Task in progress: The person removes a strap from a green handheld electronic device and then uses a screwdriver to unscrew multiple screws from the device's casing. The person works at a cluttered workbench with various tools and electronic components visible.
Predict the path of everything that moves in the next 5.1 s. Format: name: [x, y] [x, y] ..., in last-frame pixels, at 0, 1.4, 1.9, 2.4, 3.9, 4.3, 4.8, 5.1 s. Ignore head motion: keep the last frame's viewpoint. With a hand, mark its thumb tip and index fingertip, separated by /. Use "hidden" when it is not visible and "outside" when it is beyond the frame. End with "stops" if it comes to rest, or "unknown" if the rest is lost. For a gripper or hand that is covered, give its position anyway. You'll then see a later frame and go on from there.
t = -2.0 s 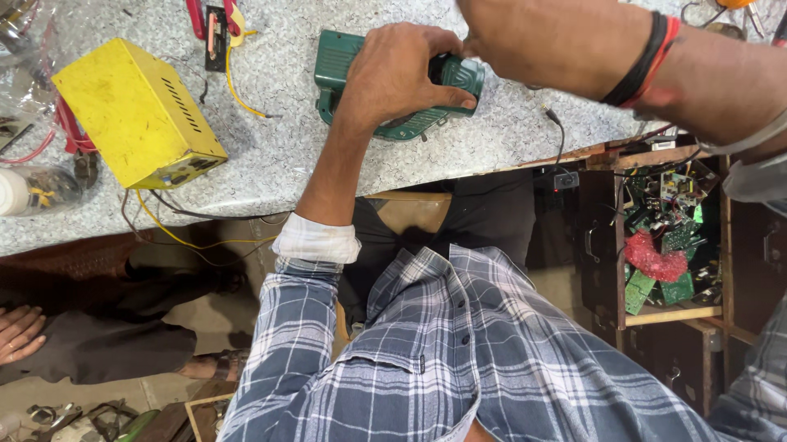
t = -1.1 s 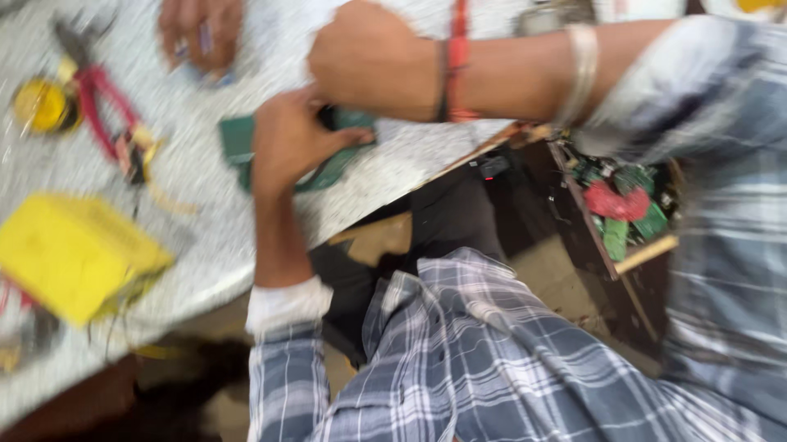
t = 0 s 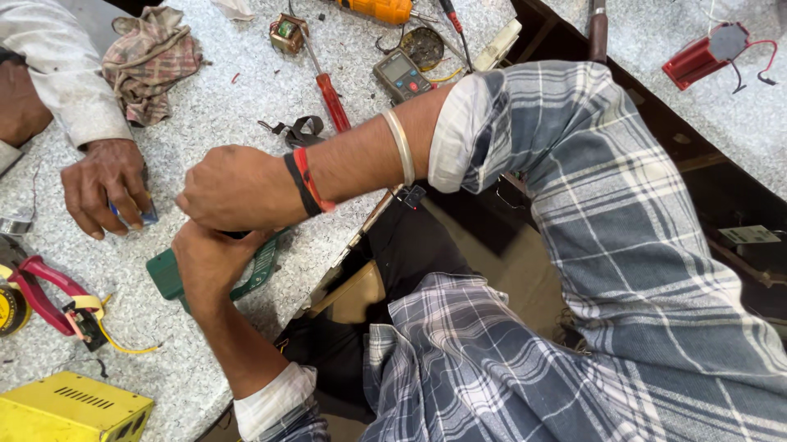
green handheld flashlight: [219, 258] [235, 249] [236, 245] [233, 241] stops
translucent olive tester screwdriver: hidden hidden hidden hidden hidden hidden [244, 171] [253, 187]
left hand: [275, 225]/[239, 215] [294, 221]/[258, 202] [293, 217]/[259, 194] [295, 216]/[257, 196] [298, 211]/[258, 185] stops
right hand: [222, 217]/[223, 201] [246, 197]/[236, 182] [243, 193]/[246, 179] [241, 178]/[245, 165] [246, 191]/[241, 166] [251, 188]/[254, 156] [248, 185]/[240, 162] [250, 191]/[244, 176]

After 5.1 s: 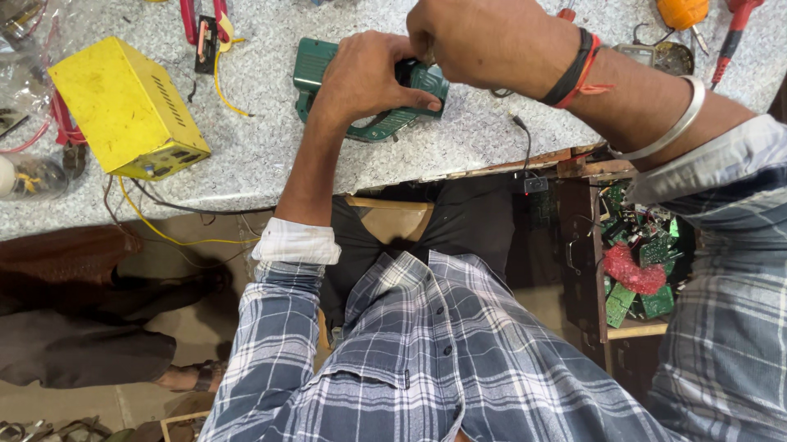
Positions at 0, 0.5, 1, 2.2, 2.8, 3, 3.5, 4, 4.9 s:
green handheld flashlight: [370, 88] [369, 87] [372, 87] [389, 61] [376, 58] [380, 80] [418, 61] [424, 61] [409, 73]
translucent olive tester screwdriver: [429, 54] hidden hidden [471, 93] [513, 99] [520, 89] [519, 93] [473, 56] [441, 126]
left hand: [436, 113]/[426, 61] [435, 111]/[426, 59] [427, 96]/[420, 49] [403, 68]/[382, 76] [407, 94]/[380, 89] [411, 138]/[388, 124] [453, 126]/[445, 101] [398, 117]/[352, 53] [409, 119]/[359, 67]
right hand: [425, 55]/[431, 38] [435, 48]/[447, 32] unknown

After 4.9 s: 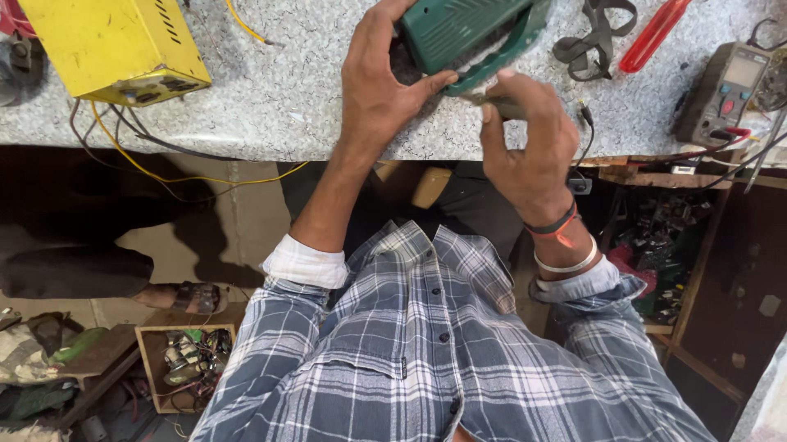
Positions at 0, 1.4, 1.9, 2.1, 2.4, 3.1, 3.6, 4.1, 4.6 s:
green handheld flashlight: [473, 22] [435, 18] outside outside stops
translucent olive tester screwdriver: [502, 106] [502, 80] [500, 79] [498, 80] [501, 90] [500, 84] [489, 88] [500, 87] [493, 82]
left hand: [457, 79]/[414, 1] [462, 92]/[397, 44] [476, 83]/[471, 72] [481, 92]/[473, 86] [480, 87]/[477, 90] [482, 80]/[475, 84] [482, 80]/[474, 83] [479, 80]/[470, 87] [481, 80]/[473, 80]
right hand: [489, 103]/[509, 73] [500, 94]/[509, 72] [513, 76]/[518, 84] [516, 77]/[515, 95] [514, 96]/[552, 105] [514, 99]/[533, 101] [511, 104]/[531, 96] [503, 95]/[519, 110] [522, 94]/[542, 85]

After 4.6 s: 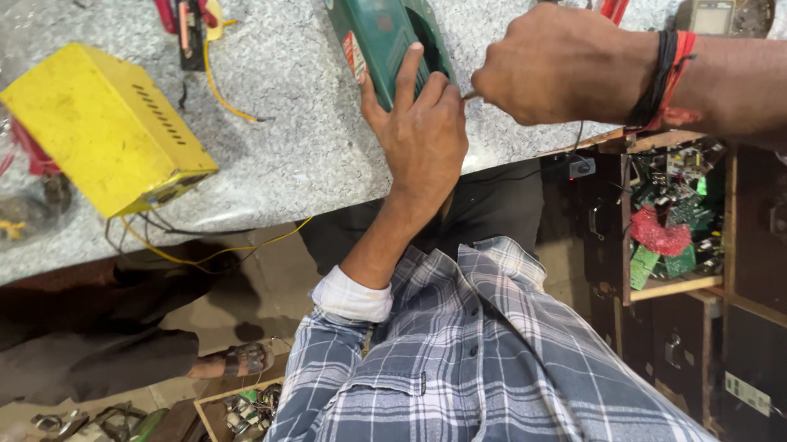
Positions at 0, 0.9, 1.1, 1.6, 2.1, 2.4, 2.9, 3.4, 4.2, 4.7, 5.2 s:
green handheld flashlight: [387, 34] [375, 44] [372, 44] [373, 50] [376, 52] [375, 48] [380, 53] [383, 49] [391, 19] stops
translucent olive tester screwdriver: [472, 95] [540, 104] [522, 94] [508, 102] [550, 49] [531, 82] [512, 97] [502, 97] [480, 101] [480, 107] [465, 104]
left hand: [461, 96]/[453, 99] [453, 106]/[430, 107] [452, 107]/[429, 107] [450, 116]/[430, 115] [451, 117]/[429, 121] [453, 121]/[429, 122] [457, 121]/[434, 121] [459, 118]/[436, 118] [465, 104]/[462, 104] stops
right hand: [502, 98]/[519, 85] [527, 111]/[541, 94] [515, 106]/[534, 80] [498, 120]/[515, 86] [527, 54]/[528, 50] [522, 78]/[532, 75] [494, 107]/[512, 87] [484, 111]/[503, 88] [489, 100]/[499, 120] [503, 112]/[519, 107] [485, 104]/[509, 102]

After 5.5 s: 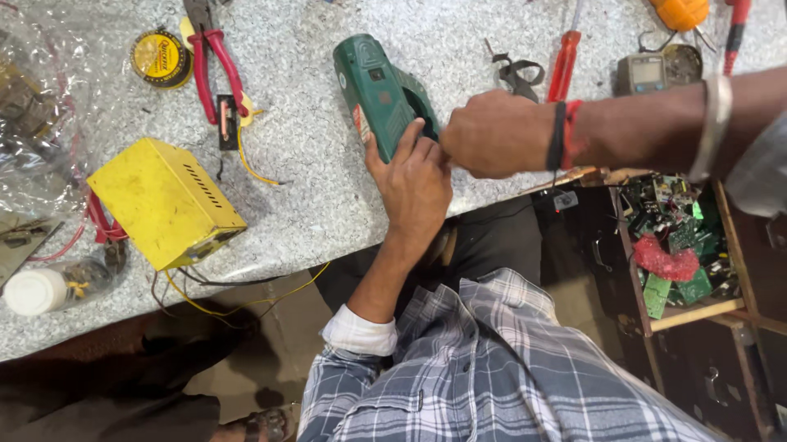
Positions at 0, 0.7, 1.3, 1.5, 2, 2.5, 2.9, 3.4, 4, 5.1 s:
green handheld flashlight: [382, 97] [383, 99] [382, 100] [383, 101] [382, 99] [381, 99] [380, 99] [380, 99] [376, 102] [388, 80]
translucent olive tester screwdriver: hidden hidden [455, 154] [455, 158] [451, 151] [448, 155] [449, 154] [464, 146] [471, 138] [476, 137]
left hand: [446, 156]/[442, 155] [448, 158]/[442, 159] [450, 158]/[443, 160] [450, 160]/[444, 162] [448, 152]/[440, 155] [447, 160]/[441, 157] [446, 160]/[439, 157] [443, 161]/[438, 155] [446, 162]/[425, 153] [440, 153]/[420, 143]
right hand: [466, 156]/[481, 152] [475, 158]/[479, 148] [465, 158]/[489, 165] [465, 159]/[488, 154] [454, 155]/[495, 155] [468, 162]/[485, 148] [468, 154]/[485, 147] [459, 162]/[452, 137] [456, 150]/[460, 114] [457, 142]/[475, 117]

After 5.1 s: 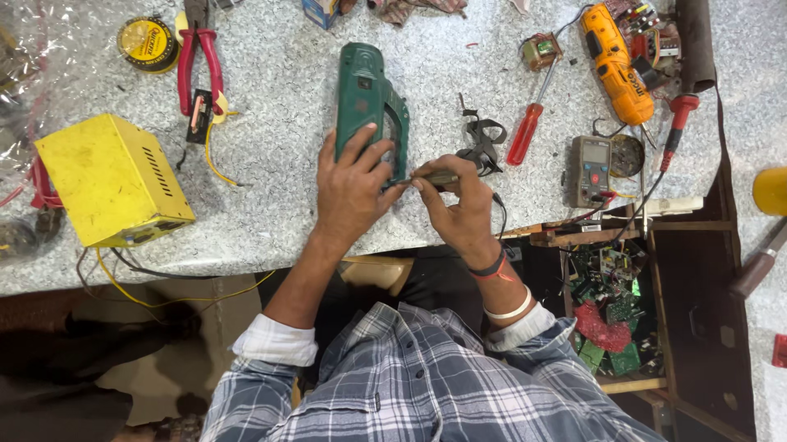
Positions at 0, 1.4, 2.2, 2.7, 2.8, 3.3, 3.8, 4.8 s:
translucent olive tester screwdriver: [435, 179] [442, 168] [515, 107] [456, 100] [447, 99] [420, 156] stops
right hand: [418, 180]/[437, 161] [428, 165]/[450, 145] [487, 93]/[539, 48] unknown

